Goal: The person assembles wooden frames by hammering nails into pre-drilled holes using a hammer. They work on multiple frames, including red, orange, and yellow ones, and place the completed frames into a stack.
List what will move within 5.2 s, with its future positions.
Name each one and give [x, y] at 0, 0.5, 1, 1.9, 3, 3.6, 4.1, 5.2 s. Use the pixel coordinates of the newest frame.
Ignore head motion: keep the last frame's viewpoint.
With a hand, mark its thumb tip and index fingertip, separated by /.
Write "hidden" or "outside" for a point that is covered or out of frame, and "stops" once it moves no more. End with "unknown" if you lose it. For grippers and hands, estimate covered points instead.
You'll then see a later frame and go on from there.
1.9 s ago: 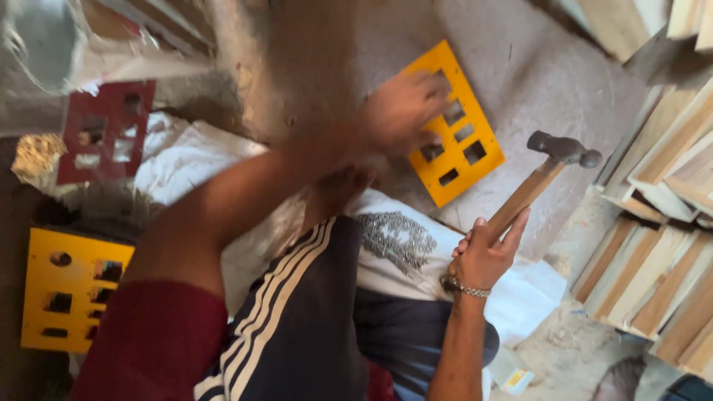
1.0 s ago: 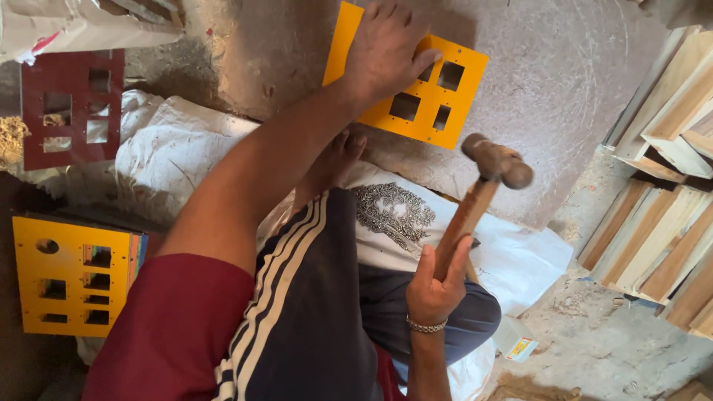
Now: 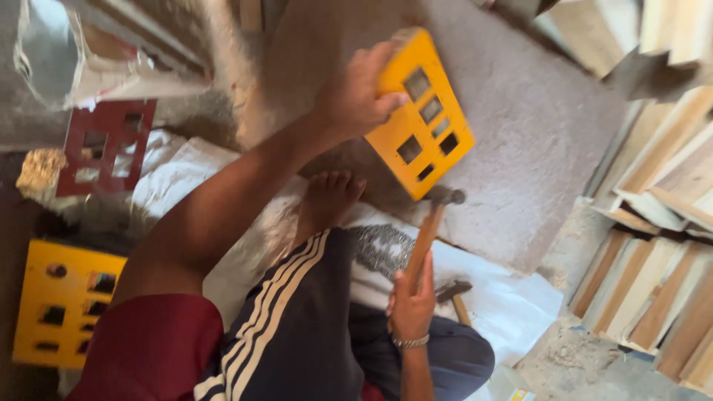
ball-peen hammer with wooden handle: [427, 236] [516, 213] [554, 180] [445, 255] [452, 237] [456, 239] [452, 246] [459, 160]
wooden box with yellow cut-out panel: [418, 115] [452, 84] [457, 79] [400, 106] [378, 119] stops
left hand: [405, 98]/[401, 44] [465, 90]/[481, 59] [467, 97]/[484, 58] [400, 75]/[384, 61] [365, 232]/[367, 226] [390, 194]/[395, 190] [423, 93]/[431, 88] [423, 93]/[433, 57]
right hand: [398, 272]/[431, 249] [462, 271]/[509, 254] [505, 245]/[563, 216] [427, 285]/[448, 267] [428, 265]/[451, 250] [429, 267]/[453, 248] [431, 267]/[455, 248] [433, 205]/[466, 177]

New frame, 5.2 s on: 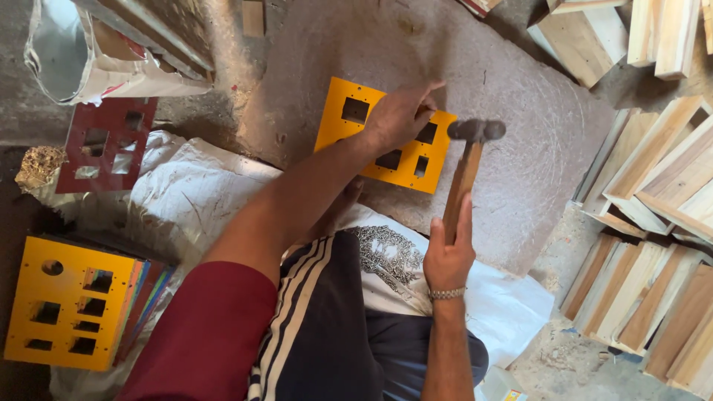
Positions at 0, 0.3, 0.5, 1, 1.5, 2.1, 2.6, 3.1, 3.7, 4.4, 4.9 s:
ball-peen hammer with wooden handle: [463, 178] [454, 159] [451, 154] [455, 157] [445, 152] [469, 184] [456, 242] [452, 243] [458, 243] [447, 215] [398, 127]
left hand: [430, 114]/[442, 82] [431, 115]/[436, 73] [431, 115]/[435, 71] [427, 111]/[431, 64] [420, 104]/[427, 69] [424, 102]/[429, 75] [370, 202]/[367, 194] [359, 181]/[355, 174] [363, 90]/[363, 84] [366, 87]/[366, 82] [362, 87]/[354, 42]
right hand: [436, 221]/[469, 194] [432, 204]/[460, 174] [431, 201]/[458, 171] [434, 202]/[465, 171] [438, 195]/[463, 171] [436, 222]/[472, 204] [429, 261]/[457, 246] [429, 259]/[457, 241] [444, 266]/[456, 245] [417, 248]/[454, 224] [388, 179]/[410, 145]

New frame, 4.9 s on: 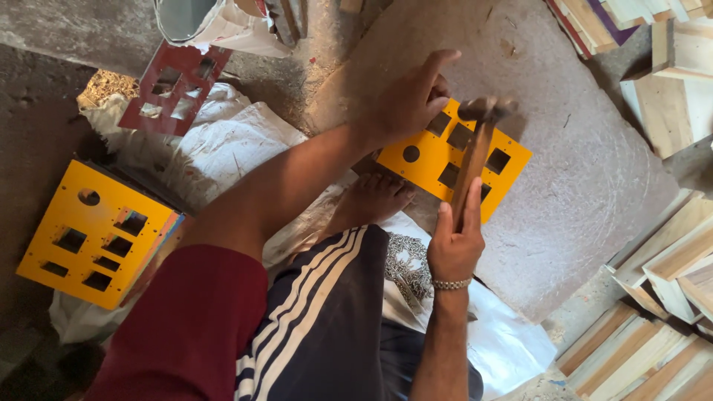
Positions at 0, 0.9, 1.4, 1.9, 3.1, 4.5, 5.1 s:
ball-peen hammer with wooden handle: [474, 158] [470, 149] [467, 150] [550, 222] [467, 264] [452, 255] [480, 260]
wooden box with yellow cut-out panel: [453, 157] [453, 157] [453, 157] [453, 157] [487, 174] hidden hidden
left hand: [444, 103]/[454, 58] [444, 102]/[448, 42] [443, 102]/[446, 40] [431, 84]/[439, 49] [422, 174]/[435, 184] outside [563, 231]/[566, 224]
right hand: [446, 206]/[480, 180] [445, 195]/[475, 166] [441, 198]/[471, 168] [507, 228]/[523, 202] [441, 282]/[467, 273] [426, 271]/[451, 262] [451, 284]/[478, 268]

